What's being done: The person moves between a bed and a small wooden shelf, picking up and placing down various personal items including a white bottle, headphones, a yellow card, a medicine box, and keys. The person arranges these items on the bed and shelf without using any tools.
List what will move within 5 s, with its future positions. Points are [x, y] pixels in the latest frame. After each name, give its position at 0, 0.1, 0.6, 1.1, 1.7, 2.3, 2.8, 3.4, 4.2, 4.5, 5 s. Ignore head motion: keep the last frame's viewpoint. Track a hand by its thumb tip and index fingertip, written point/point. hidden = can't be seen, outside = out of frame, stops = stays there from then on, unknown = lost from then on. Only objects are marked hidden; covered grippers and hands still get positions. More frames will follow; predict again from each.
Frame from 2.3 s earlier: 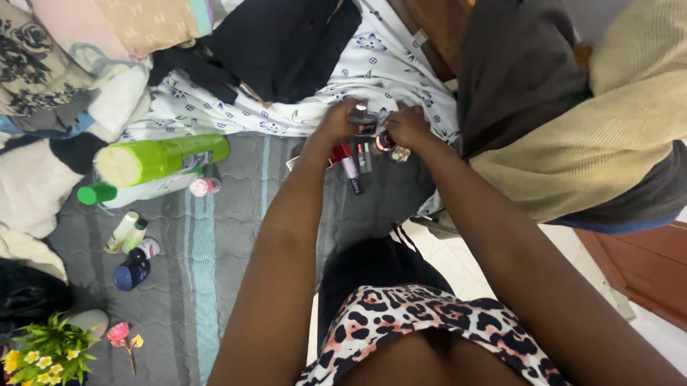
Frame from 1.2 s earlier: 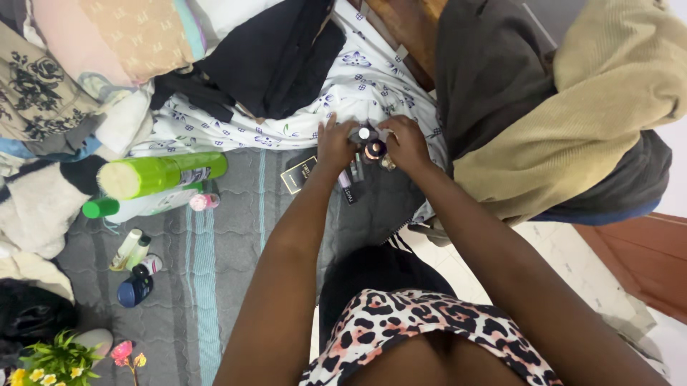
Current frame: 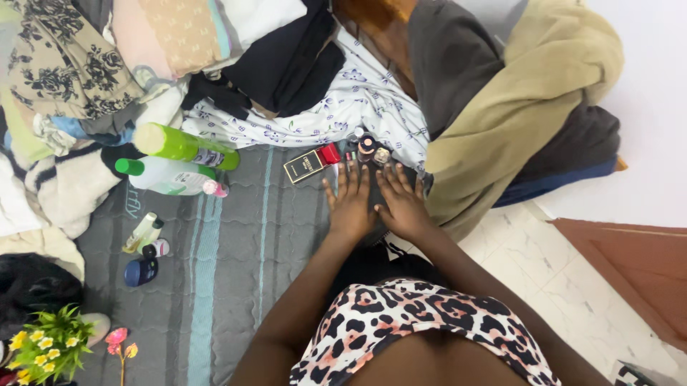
left hand: [376, 211]/[362, 167] [381, 218]/[366, 175] [405, 280]/[393, 233] outside/[462, 347] outside outside outside outside outside outside outside
right hand: [377, 208]/[380, 172] [382, 214]/[385, 179] [407, 280]/[417, 240] outside/[476, 358] outside outside outside outside outside outside outside

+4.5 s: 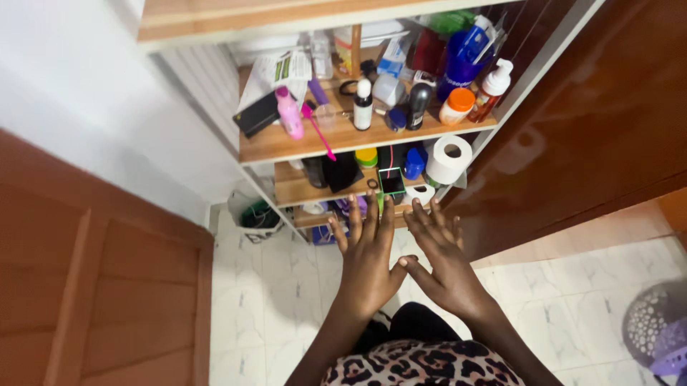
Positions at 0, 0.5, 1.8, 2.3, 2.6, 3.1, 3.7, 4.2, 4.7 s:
white pill bottle with green label: hidden hidden outside outside outside [440, 123] [370, 187] [373, 211] [397, 302]
left hand: [407, 259]/[386, 198] [441, 161]/[433, 97] outside outside [550, 19]/outside [427, 158]/[426, 88] [370, 215]/[348, 158] [392, 238]/[344, 190] [443, 322]/[359, 310]
right hand: [400, 260]/[407, 213] [434, 164]/[459, 108] outside outside outside [428, 149]/[449, 104] [367, 209]/[371, 147] [393, 249]/[379, 170] [427, 315]/[377, 259]

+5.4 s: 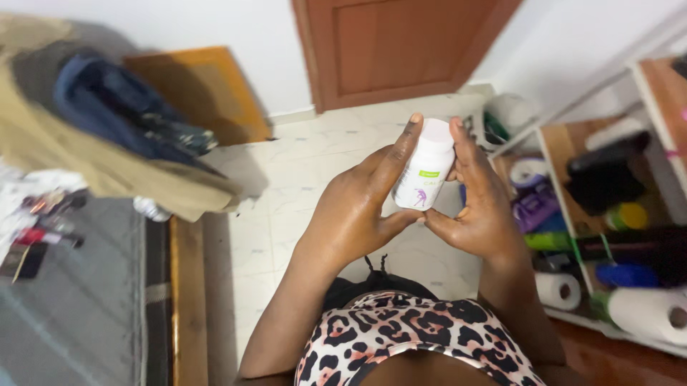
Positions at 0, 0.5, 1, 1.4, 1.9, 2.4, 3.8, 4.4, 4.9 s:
white pill bottle with green label: [425, 166] [217, 206] [69, 278] [37, 286] [67, 230] [73, 210] outside [27, 285] outside
left hand: [420, 222]/[416, 117] [228, 251]/[161, 174] [114, 318]/outside [80, 312]/outside [95, 248]/[6, 225] [96, 226]/[32, 204] outside [46, 286]/outside outside
right hand: [419, 209]/[454, 120] [252, 238]/[213, 154] [128, 294]/[50, 232] [100, 298]/[19, 250] [99, 238]/[59, 204] [97, 218]/[56, 192] outside [50, 276]/[29, 276] outside

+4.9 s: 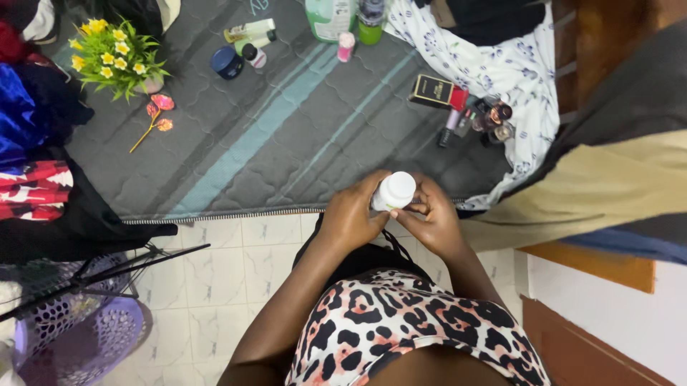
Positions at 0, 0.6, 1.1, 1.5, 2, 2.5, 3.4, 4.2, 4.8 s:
white pill bottle with green label: [394, 192] [390, 110] [408, 68] [388, 107] [367, 161] [340, 255] [313, 167] [318, 136] [320, 135]
left hand: [391, 215]/[387, 173] [382, 122]/[389, 87] [399, 82]/[407, 54] [383, 114]/[388, 90] [362, 173]/[365, 144] [340, 266]/[335, 238] [311, 177]/[314, 151] [314, 145]/[318, 129] [304, 165]/[306, 130]
right hand: [394, 213]/[398, 182] [383, 126]/[400, 98] [402, 78]/[416, 61] [383, 116]/[396, 104] [365, 172]/[376, 154] [339, 265]/[349, 243] [307, 175]/[323, 158] [309, 136]/[323, 127] [302, 161]/[331, 142]

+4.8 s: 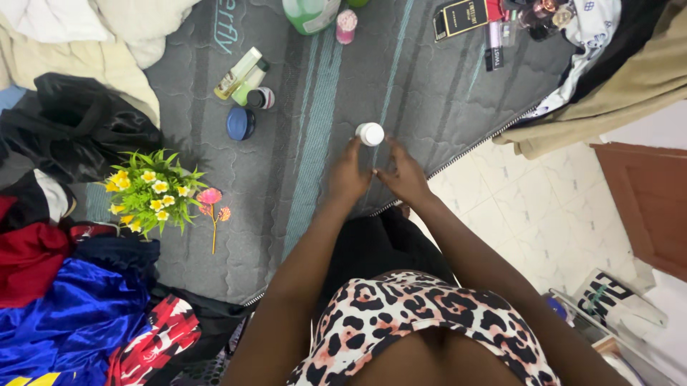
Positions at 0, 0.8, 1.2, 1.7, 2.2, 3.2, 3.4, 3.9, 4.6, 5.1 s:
left hand: [373, 171]/[355, 137] [397, 215]/[384, 175] [426, 254]/[421, 213] [508, 310]/[541, 274] [586, 362]/[640, 330] [665, 358]/outside [667, 363]/outside outside outside outside
right hand: [375, 172]/[390, 136] [401, 217]/[414, 177] [432, 246]/[449, 206] [509, 308]/[542, 271] [589, 352]/[634, 331] outside [684, 360]/outside outside outside outside

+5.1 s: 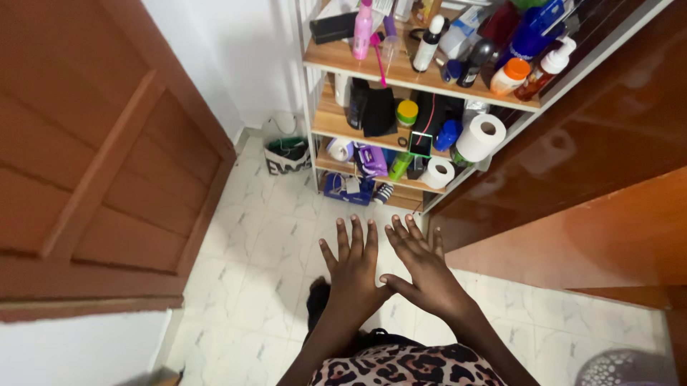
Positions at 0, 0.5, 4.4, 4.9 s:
left hand: [400, 279]/[370, 221] [352, 212]/[336, 153] outside outside
right hand: [383, 279]/[391, 228] [338, 203]/[354, 159] unknown

